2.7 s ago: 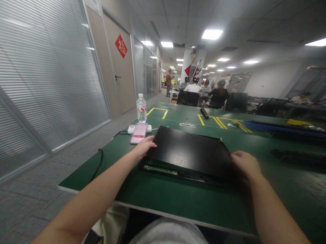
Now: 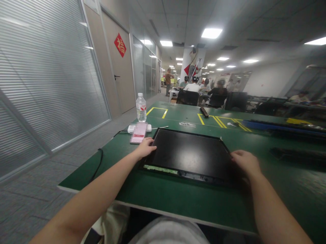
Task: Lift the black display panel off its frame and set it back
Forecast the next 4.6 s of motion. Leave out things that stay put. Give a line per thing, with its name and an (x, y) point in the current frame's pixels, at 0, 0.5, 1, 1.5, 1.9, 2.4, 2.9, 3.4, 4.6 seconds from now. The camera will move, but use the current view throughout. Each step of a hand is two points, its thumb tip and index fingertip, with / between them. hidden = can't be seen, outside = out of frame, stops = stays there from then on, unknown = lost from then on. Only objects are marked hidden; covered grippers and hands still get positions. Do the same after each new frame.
left hand: (156, 148)/(156, 143) (156, 147)/(156, 142) (159, 153)/(160, 142) (158, 166)/(165, 150) (157, 166)/(165, 150) (156, 165)/(165, 152) (157, 150)/(158, 143) (150, 147)/(158, 142) (157, 141)/(155, 134)
right hand: (233, 155)/(231, 156) (233, 154)/(231, 156) (235, 156)/(234, 156) (235, 160)/(231, 156) (235, 162)/(229, 158) (234, 163)/(229, 158) (234, 163)/(229, 158) (234, 163)/(229, 158) (231, 161)/(229, 158)

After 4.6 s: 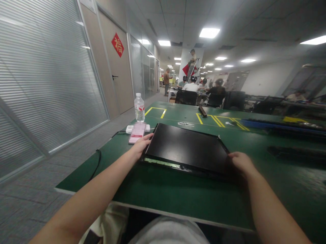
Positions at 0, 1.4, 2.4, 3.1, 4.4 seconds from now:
black display panel: (187, 147) (185, 147) (187, 142) (199, 144) hidden
left hand: (155, 142)/(154, 134) (157, 141)/(159, 135) (153, 138)/(156, 129) (157, 142)/(159, 138) (160, 154)/(162, 146)
right hand: (229, 160)/(227, 157) (230, 160)/(225, 157) (228, 149)/(229, 149) (241, 147)/(243, 145) unknown

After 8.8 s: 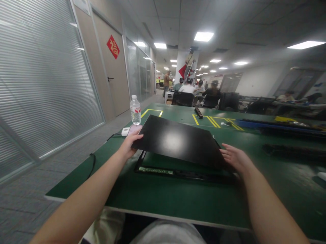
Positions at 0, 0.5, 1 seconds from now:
black display panel: (178, 140) (180, 143) (183, 147)
left hand: (144, 136)/(147, 128) (150, 140)/(151, 131) (152, 143)/(154, 135)
right hand: (224, 150)/(222, 145) (227, 150)/(225, 147) (227, 150)/(227, 150)

